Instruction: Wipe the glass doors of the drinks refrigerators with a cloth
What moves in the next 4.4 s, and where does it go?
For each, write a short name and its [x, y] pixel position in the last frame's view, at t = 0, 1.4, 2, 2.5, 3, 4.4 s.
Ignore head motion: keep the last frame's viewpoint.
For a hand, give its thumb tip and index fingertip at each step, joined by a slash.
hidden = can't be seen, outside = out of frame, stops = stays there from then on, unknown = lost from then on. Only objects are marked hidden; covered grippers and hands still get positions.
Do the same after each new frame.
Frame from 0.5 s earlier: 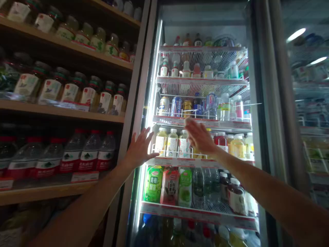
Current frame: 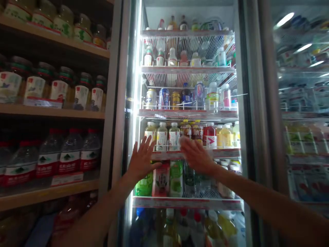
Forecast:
small white cloth: [184, 143] [229, 192] [209, 167] [163, 163] [156, 160] [146, 128]
left hand: [161, 162]/[155, 142] [180, 200]/[180, 183] [210, 183]/[209, 167] [171, 169]/[168, 156] [163, 167]/[160, 155] [160, 135]/[156, 125]
right hand: [189, 156]/[180, 146] [235, 203]/[228, 189] [212, 194]/[214, 176] [234, 176]/[244, 164] [217, 178]/[219, 165] [223, 152]/[227, 139]

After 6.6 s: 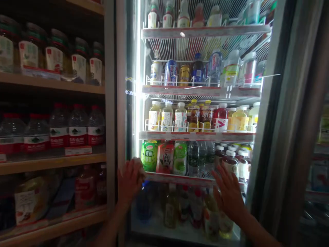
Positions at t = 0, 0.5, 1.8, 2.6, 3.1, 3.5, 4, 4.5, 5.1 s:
small white cloth: [138, 169] [149, 154] [238, 102] [233, 205] [208, 162] [186, 159] [165, 170] [128, 156] [151, 113]
left hand: [144, 176]/[146, 165] [153, 161]/[151, 148] [246, 116]/[252, 102] [223, 211]/[239, 208] [200, 185]/[212, 179] [177, 174]/[188, 169] [157, 176]/[167, 170] [133, 168]/[130, 156] [155, 120]/[152, 107]
right hand: [215, 187]/[210, 173] [223, 177]/[224, 162] [277, 142]/[285, 124] [272, 200]/[270, 182] [246, 203]/[241, 185] [224, 190]/[218, 175] [211, 179]/[204, 165] [209, 174]/[203, 160] [215, 136]/[213, 122]

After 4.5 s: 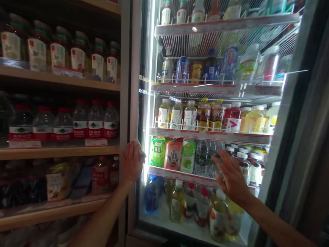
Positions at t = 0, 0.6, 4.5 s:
small white cloth: [138, 151] [161, 111] outside
left hand: [142, 162]/[140, 151] [165, 118]/[163, 105] [185, 8]/outside
right hand: [217, 174]/[212, 159] [226, 136]/[224, 121] outside

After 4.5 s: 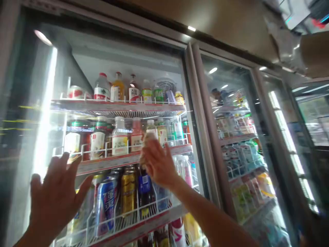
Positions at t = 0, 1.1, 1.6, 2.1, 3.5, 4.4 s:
small white cloth: [149, 144] [144, 116] [172, 117] hidden [161, 133] [18, 134]
left hand: [91, 175]/[82, 157] [153, 133]/[150, 115] [187, 132]/[183, 119] unknown
right hand: [156, 155]/[154, 141] [146, 137]/[145, 119] [176, 135]/[176, 120] [182, 131]/[184, 118] [177, 132]/[179, 118] [174, 135]/[174, 123]

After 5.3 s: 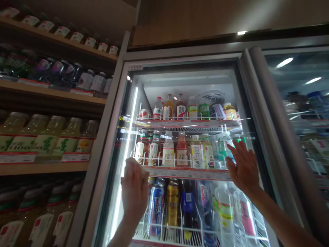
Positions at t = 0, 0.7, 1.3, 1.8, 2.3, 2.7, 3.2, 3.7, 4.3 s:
small white cloth: [134, 167] [163, 149] [262, 211] [256, 150] [241, 120] [187, 100] [194, 119] [145, 117] [152, 129]
left hand: [149, 181]/[144, 168] [183, 170]/[180, 155] [254, 220]/[264, 205] [258, 169]/[263, 157] [253, 142]/[252, 130] [205, 115]/[202, 105] [190, 128]/[189, 117] [161, 127]/[155, 117] [152, 136]/[149, 125]
right hand: [229, 158]/[228, 145] [239, 168]/[240, 151] [271, 196]/[271, 175] [294, 183]/[290, 157] [299, 176]/[296, 153] [250, 134]/[250, 119] [221, 125]/[222, 112] [222, 126]/[224, 115] [222, 128]/[223, 117]

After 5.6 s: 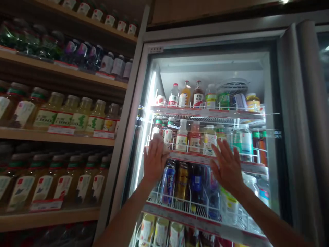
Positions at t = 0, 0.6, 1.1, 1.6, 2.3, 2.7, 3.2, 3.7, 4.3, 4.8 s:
small white cloth: [159, 142] [193, 163] [151, 158] [154, 169] [176, 173] [179, 175] [192, 167] [257, 205] [266, 192] [237, 222]
left hand: [172, 157]/[171, 144] [187, 173]/[190, 160] [164, 171]/[161, 158] [168, 182]/[166, 169] [180, 188]/[181, 175] [183, 191]/[186, 178] [201, 191]/[202, 177] [239, 202]/[255, 197] [256, 222]/[275, 216] [222, 229]/[238, 224]
right hand: [213, 159]/[214, 143] [214, 177]/[214, 162] [218, 180]/[218, 164] [222, 192]/[223, 176] [230, 194]/[231, 179] [243, 199]/[246, 182] [248, 200]/[252, 183] [273, 205]/[280, 188] [293, 223]/[293, 202] [267, 219]/[265, 198]

